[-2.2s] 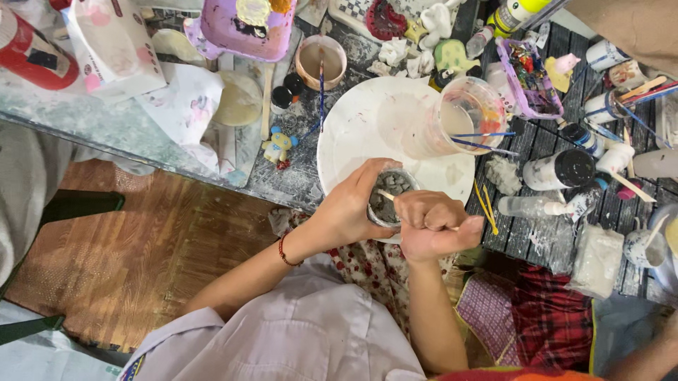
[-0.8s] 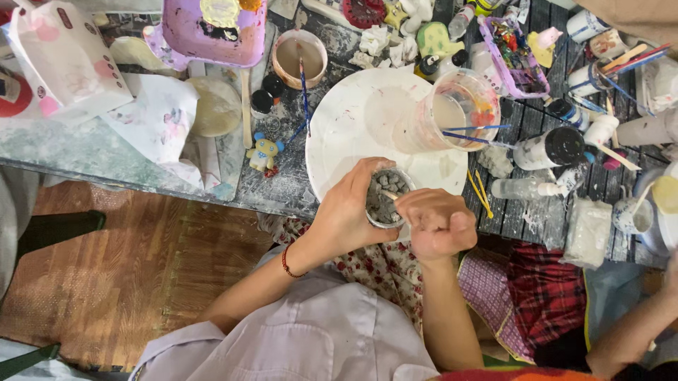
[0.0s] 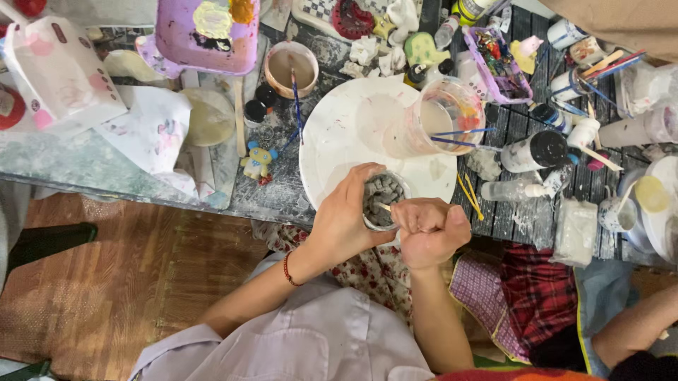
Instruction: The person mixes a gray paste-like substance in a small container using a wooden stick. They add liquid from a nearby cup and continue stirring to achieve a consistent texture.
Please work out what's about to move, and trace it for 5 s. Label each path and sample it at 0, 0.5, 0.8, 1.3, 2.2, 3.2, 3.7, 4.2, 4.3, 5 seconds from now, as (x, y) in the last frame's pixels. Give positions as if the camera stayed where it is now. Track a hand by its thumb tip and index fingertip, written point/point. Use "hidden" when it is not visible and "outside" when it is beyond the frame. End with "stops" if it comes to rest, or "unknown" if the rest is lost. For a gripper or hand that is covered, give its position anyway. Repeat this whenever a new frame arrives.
small plastic cup of gray paste: (383, 200) (384, 199) (380, 205) (383, 197) (388, 185) (383, 199) (387, 207) (387, 198) stops
wooden stirring stick: (388, 207) (389, 208) (390, 209) (386, 197) (405, 190) (385, 204) (401, 221) (394, 208) stops
left hand: (394, 231)/(379, 166) (390, 237)/(379, 172) (392, 234)/(375, 172) (396, 226)/(375, 164) (391, 221)/(379, 150) (403, 233)/(374, 157) (400, 239)/(380, 165) (409, 228)/(374, 159) stops
right hand: (466, 212)/(438, 232) (418, 222)/(407, 237) (486, 216)/(444, 233) (467, 213)/(429, 228) (484, 218)/(452, 222) (444, 216)/(424, 229) (421, 234)/(440, 229) (426, 244)/(424, 222) (423, 247)/(421, 227) (422, 244)/(420, 227)

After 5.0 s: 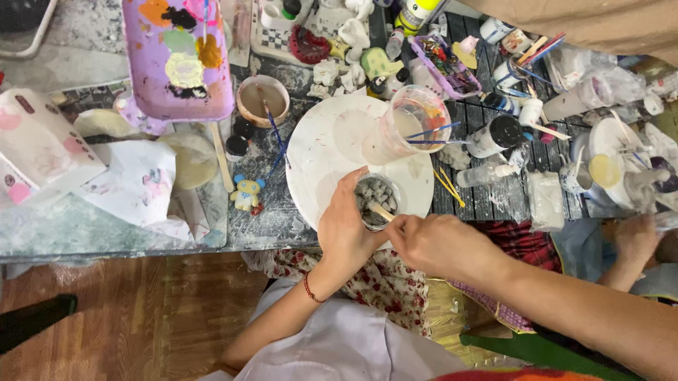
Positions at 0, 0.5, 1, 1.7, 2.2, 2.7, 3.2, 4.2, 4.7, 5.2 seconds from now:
wooden stirring stick: (383, 213) (380, 211) (380, 209) (391, 206) (380, 205) (399, 194) (386, 204) (375, 206) (391, 199) (386, 211)
right hand: (414, 235)/(409, 220) (419, 239)/(410, 219) (407, 224)/(405, 209) (405, 218)/(419, 211) (414, 231)/(407, 213) (412, 206)/(426, 199) (428, 229)/(416, 209) (402, 233)/(398, 218) (403, 206)/(419, 206) (401, 222)/(416, 218)

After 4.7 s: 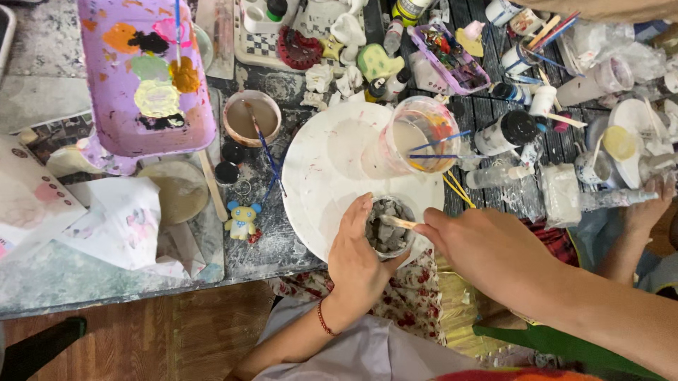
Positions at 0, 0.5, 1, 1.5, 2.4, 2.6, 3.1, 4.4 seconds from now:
small plastic cup of gray paste: (389, 225) (387, 226) (387, 225) (386, 228) (443, 261) (507, 280) (489, 233) (490, 218)
wooden stirring stick: (403, 223) (398, 233) (392, 228) (399, 234) (467, 268) (516, 287) (494, 235) (487, 228)
left hand: (407, 250)/(366, 202) (406, 251)/(368, 205) (405, 252)/(367, 206) (406, 256)/(361, 205) (456, 287)/(437, 233) (509, 312)/(503, 241) (499, 256)/(476, 201) (490, 238)/(485, 199)
right hand: (416, 231)/(433, 227) (415, 246)/(430, 238) (439, 258)/(427, 237) (447, 252)/(429, 235) (543, 298)/(508, 301) (598, 324)/(554, 326) (568, 261)/(534, 269) (561, 266)/(510, 265)

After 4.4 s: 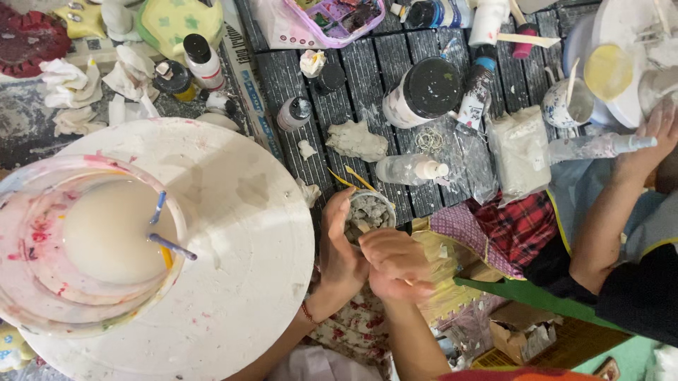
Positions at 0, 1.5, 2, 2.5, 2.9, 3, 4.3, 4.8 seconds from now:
wooden stirring stick: (367, 230) hidden (368, 237) (385, 255) (403, 232) stops
left hand: (381, 233)/(345, 204) (379, 234)/(340, 193) (377, 242)/(335, 204) (383, 244)/(335, 202) (381, 230)/(339, 187) (382, 232)/(344, 188) (377, 232)/(328, 188) (375, 231)/(331, 188)
right hand: (445, 284)/(398, 274) (427, 239)/(401, 249) (463, 255)/(417, 264) (440, 225)/(415, 241) (324, 184)/(326, 171) (312, 172)/(316, 161) (396, 253)/(417, 229) (422, 227)/(430, 219)

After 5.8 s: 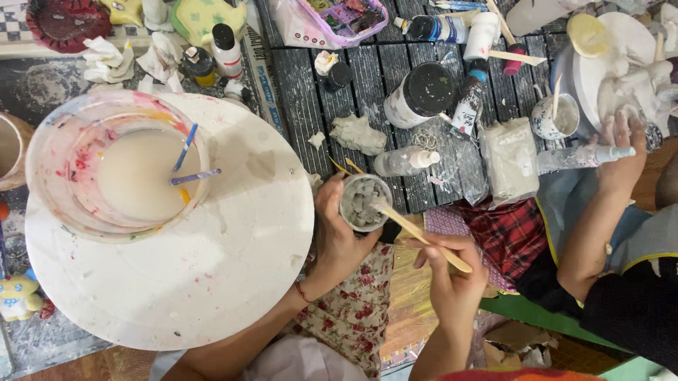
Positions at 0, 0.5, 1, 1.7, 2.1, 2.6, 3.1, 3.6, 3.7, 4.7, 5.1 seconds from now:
wooden stirring stick: (421, 235) (389, 209) (387, 212) (388, 212) (381, 208) (388, 218) (388, 205) (378, 201) (373, 205) (372, 202) (372, 210)
left hand: (381, 223)/(339, 185) (386, 221)/(349, 182) (390, 225)/(349, 173) (388, 226)/(348, 172) (387, 226)/(354, 176) (386, 224)/(353, 181) (385, 220)/(354, 175) (387, 219)/(353, 170) (386, 217)/(355, 170) stops
right hand: (429, 242)/(430, 236) (425, 256)/(413, 255) (417, 262)/(402, 258) (401, 280)/(394, 282) (418, 244)/(404, 256) (452, 208)/(431, 228) (455, 199)/(434, 220) (443, 250)/(413, 255) (390, 281)/(380, 272) (448, 247)/(423, 252) (465, 225)/(437, 255)

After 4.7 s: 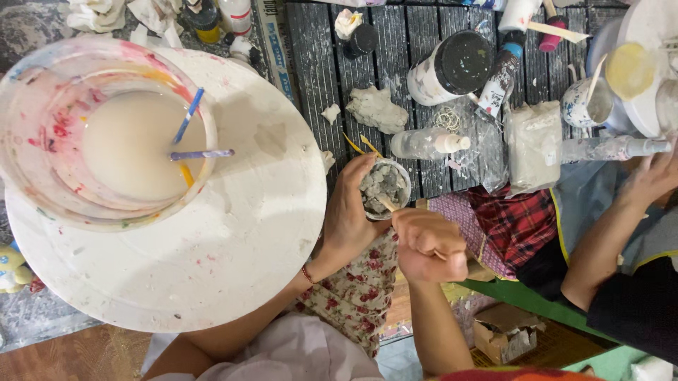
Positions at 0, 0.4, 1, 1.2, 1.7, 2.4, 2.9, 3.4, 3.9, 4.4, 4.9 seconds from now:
wooden stirring stick: (392, 206) (390, 216) (408, 194) (418, 194) (399, 194) (402, 193) (395, 204) (394, 204) (408, 195) (405, 195) (395, 206)
right hand: (465, 254)/(432, 252) (484, 230)/(447, 255) (510, 176)/(474, 203) (533, 194)/(487, 212) (475, 260)/(432, 258) (475, 258)/(428, 256) (482, 238)/(440, 250) (488, 214)/(446, 235) (518, 211)/(470, 221) (504, 213)/(461, 222) (455, 230)/(422, 237)

